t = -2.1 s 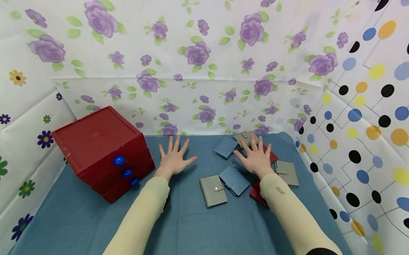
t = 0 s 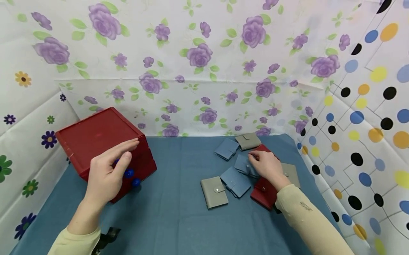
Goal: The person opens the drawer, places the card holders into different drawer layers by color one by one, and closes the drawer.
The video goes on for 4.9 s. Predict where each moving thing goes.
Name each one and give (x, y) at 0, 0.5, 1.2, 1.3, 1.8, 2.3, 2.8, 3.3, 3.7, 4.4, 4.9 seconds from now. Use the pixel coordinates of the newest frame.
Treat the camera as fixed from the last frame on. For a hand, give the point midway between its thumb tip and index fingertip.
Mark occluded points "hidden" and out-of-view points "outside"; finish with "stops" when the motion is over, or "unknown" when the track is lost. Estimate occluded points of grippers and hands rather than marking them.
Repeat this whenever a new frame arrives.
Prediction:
red three-drawer cabinet: (107, 149) (107, 149) (107, 151) (107, 151) (107, 151) (108, 150) (109, 151) (130, 147) (143, 145) (152, 139) (153, 136)
red drawer with blue knob: (118, 157) (118, 157) (118, 157) (118, 157) (118, 157) (118, 157) (119, 157) (134, 157) (146, 154) (151, 150) (151, 148)
left hand: (134, 146) (87, 139) (72, 150) (73, 150) (78, 150) (76, 152) (76, 152) (94, 144) (109, 137) (123, 127) (126, 124)
right hand: (245, 154) (245, 155) (244, 156) (244, 156) (245, 156) (246, 155) (247, 155) (247, 156) (243, 156) (224, 156) (204, 160)

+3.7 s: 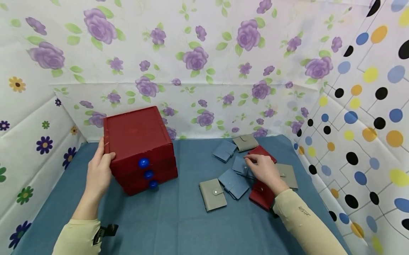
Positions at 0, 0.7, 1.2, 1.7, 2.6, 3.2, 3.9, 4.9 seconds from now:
red three-drawer cabinet: (140, 148) (150, 142) stops
red drawer with blue knob: (143, 158) (149, 153) stops
left hand: (106, 141) (120, 131) (123, 127) stops
right hand: (241, 158) (222, 158) (202, 162) (186, 168) (154, 171) (149, 169) (146, 157) (145, 156)

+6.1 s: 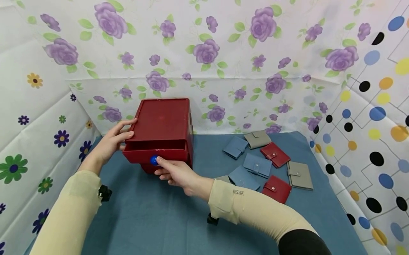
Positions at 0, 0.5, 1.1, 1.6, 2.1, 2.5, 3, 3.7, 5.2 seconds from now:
grey card holder: (223, 179) (223, 179) (223, 179) (223, 179) (223, 179) (223, 179) (223, 179) (223, 179) (214, 195)
right hand: (156, 162) (154, 170) (153, 176) (153, 179) (153, 181) (153, 182) (166, 195) (203, 184) (211, 189)

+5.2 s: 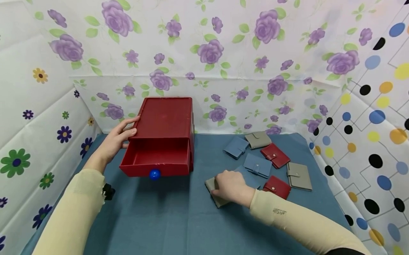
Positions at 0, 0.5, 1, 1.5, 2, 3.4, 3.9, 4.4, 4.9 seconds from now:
grey card holder: (219, 191) (218, 189) (219, 190) (218, 191) (218, 192) (217, 192) (213, 185) (214, 165) (211, 160)
right hand: (213, 188) (210, 192) (213, 188) (215, 190) (215, 192) (215, 193) (211, 184) (212, 162) (210, 156)

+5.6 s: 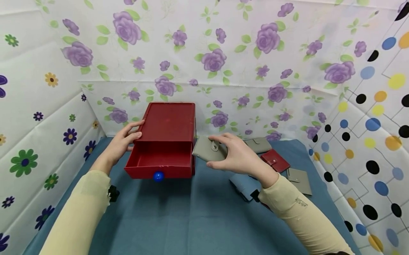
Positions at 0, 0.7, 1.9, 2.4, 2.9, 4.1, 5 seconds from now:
grey card holder: (209, 150) (194, 145) (165, 145) (157, 148) (149, 151) (145, 153) (144, 154)
right hand: (205, 150) (192, 145) (164, 145) (156, 147) (149, 151) (144, 153) (143, 154)

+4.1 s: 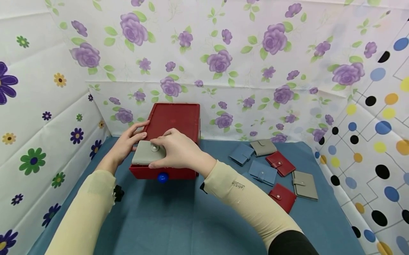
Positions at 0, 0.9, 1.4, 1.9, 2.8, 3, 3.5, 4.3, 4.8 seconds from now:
grey card holder: (150, 154) (149, 154) (158, 160) stops

